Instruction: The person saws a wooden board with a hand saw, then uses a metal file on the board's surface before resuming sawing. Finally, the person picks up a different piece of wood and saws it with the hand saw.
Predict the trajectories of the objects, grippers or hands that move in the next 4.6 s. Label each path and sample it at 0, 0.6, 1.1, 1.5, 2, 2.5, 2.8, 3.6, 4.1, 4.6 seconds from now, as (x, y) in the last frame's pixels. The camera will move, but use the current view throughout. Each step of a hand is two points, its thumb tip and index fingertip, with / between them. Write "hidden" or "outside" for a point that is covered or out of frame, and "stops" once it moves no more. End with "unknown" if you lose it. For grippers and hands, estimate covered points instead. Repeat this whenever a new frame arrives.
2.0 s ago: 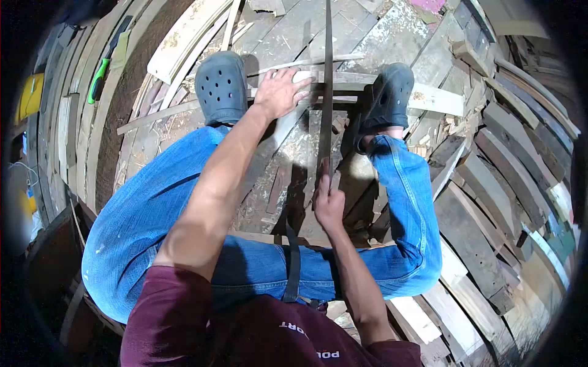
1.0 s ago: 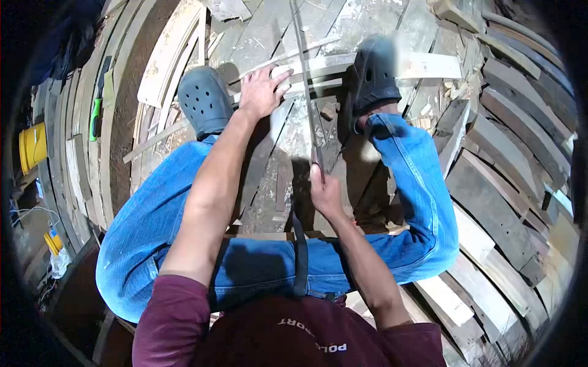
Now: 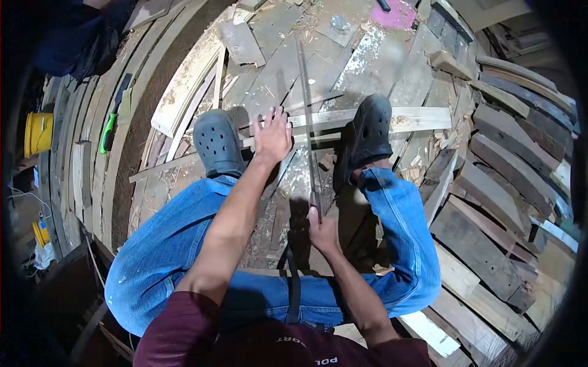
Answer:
hand saw: (310, 133) (310, 127) (308, 118) (311, 130) (308, 131) (310, 145) (308, 144) (309, 150) stops
left hand: (288, 124)/(284, 111) (287, 128)/(282, 116) (287, 126)/(283, 114) (287, 125)/(283, 115) (288, 124)/(283, 112) (288, 123)/(283, 112) (288, 123)/(283, 115) (295, 130)/(291, 113) (293, 152)/(294, 116) (292, 154)/(290, 120)
right hand: (315, 204)/(314, 217) (309, 198)/(308, 216) (308, 183)/(307, 204) (310, 188)/(308, 200) (311, 187)/(309, 206) (314, 205)/(313, 213) (311, 207)/(310, 212) (310, 228)/(308, 247) (309, 226)/(305, 248) (303, 229)/(299, 235)

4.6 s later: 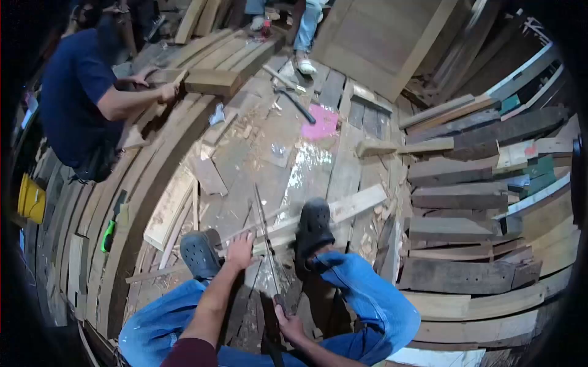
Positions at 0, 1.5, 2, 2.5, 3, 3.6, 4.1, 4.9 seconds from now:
hand saw: (270, 252) (271, 255) (270, 257) (268, 265) (273, 254) (273, 255) (269, 251) (269, 250)
left hand: (259, 258)/(252, 233) (250, 252)/(247, 246) (249, 247)/(245, 244) (247, 243)/(244, 245) (247, 243)/(244, 247) (250, 242)/(246, 244) stops
right hand: (277, 307)/(277, 316) (279, 319)/(285, 321) (271, 322)/(278, 306) (273, 320)/(274, 318) (291, 315)/(294, 320) (289, 318)/(292, 323) (280, 313)/(285, 318) (279, 312)/(283, 315)

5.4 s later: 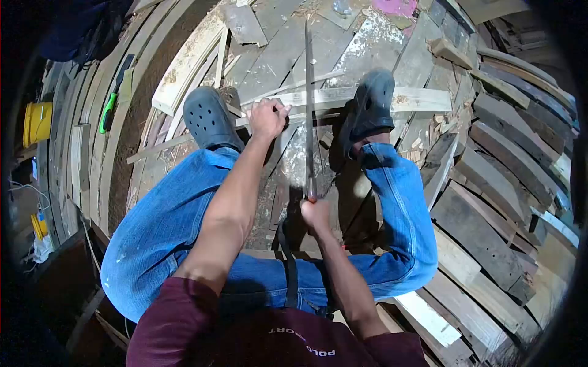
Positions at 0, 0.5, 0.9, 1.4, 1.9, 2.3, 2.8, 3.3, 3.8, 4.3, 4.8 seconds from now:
left hand: (289, 108)/(280, 110) (288, 110)/(280, 113) (289, 108)/(280, 111) (288, 108)/(279, 109) (289, 106)/(280, 108) (290, 107)/(280, 110) (292, 115)/(278, 113) (289, 119)/(282, 110) stops
right hand: (304, 199)/(307, 207) (303, 193)/(307, 202) (302, 208)/(305, 216) (302, 197)/(308, 205) (309, 186)/(305, 207) (311, 195)/(302, 215) (322, 187)/(309, 209) (318, 183)/(311, 198) (315, 205)/(317, 201) (317, 194)/(307, 212) (320, 201)/(309, 222)

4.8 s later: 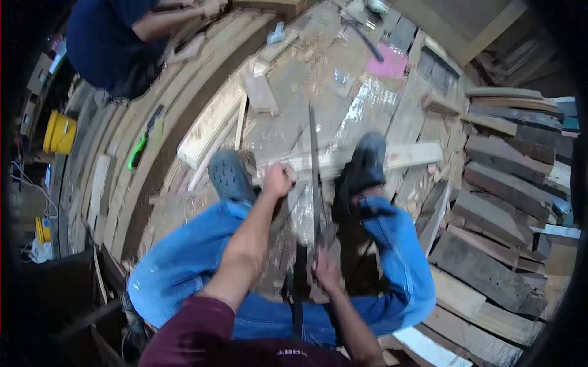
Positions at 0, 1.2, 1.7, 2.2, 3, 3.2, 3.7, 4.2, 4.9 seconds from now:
left hand: (295, 178)/(292, 173) (299, 176)/(296, 166) (297, 177)/(296, 166) (296, 179)/(297, 171) (295, 182)/(299, 174) (297, 181)/(300, 173) (301, 179)/(303, 168) (304, 177)/(306, 159) (294, 180)/(306, 158)
right hand: (324, 248)/(314, 267) (325, 238)/(317, 260) (327, 241)/(319, 263) (319, 245)/(314, 262) (319, 246)/(310, 266) (319, 247)/(310, 268) (323, 240)/(314, 260) (318, 241)/(311, 262) (314, 241)/(309, 258)

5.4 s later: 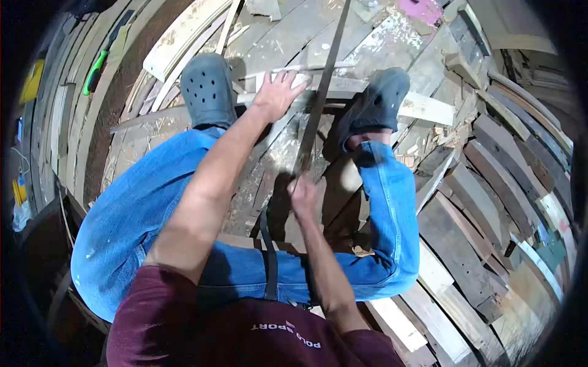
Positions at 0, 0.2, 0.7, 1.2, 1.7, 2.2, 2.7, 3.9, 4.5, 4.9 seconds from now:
hand saw: (320, 101) (319, 105) (323, 91) (324, 93) (319, 100) (323, 95) (321, 109) (316, 115) stops
right hand: (303, 174)/(295, 193) (300, 181)/(291, 199) (307, 163)/(295, 182) (305, 171)/(292, 191) (303, 183)/(290, 205) (309, 170)/(294, 190) (305, 185)/(293, 208) (302, 183)/(289, 207) (306, 180)/(291, 203) (301, 194)/(288, 212)

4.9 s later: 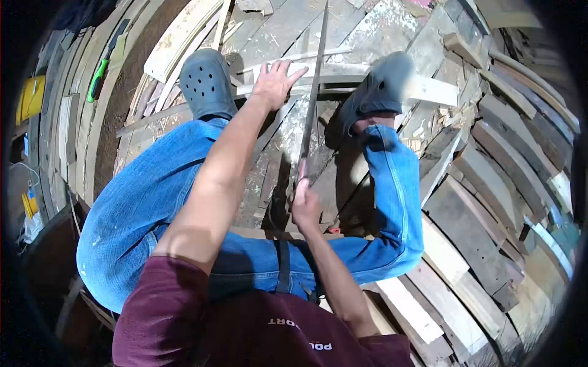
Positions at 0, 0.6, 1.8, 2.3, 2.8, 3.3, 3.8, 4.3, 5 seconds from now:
hand saw: (313, 96) (314, 97) (316, 75) (317, 88) (319, 85) (316, 86) (316, 86) (315, 86) (319, 91)
right hand: (304, 179)/(293, 199) (305, 170)/(292, 194) (307, 158)/(299, 183) (306, 165)/(297, 187) (306, 161)/(297, 186) (306, 153)/(297, 179) (305, 156)/(295, 180) (308, 151)/(301, 173) (315, 139)/(304, 167)

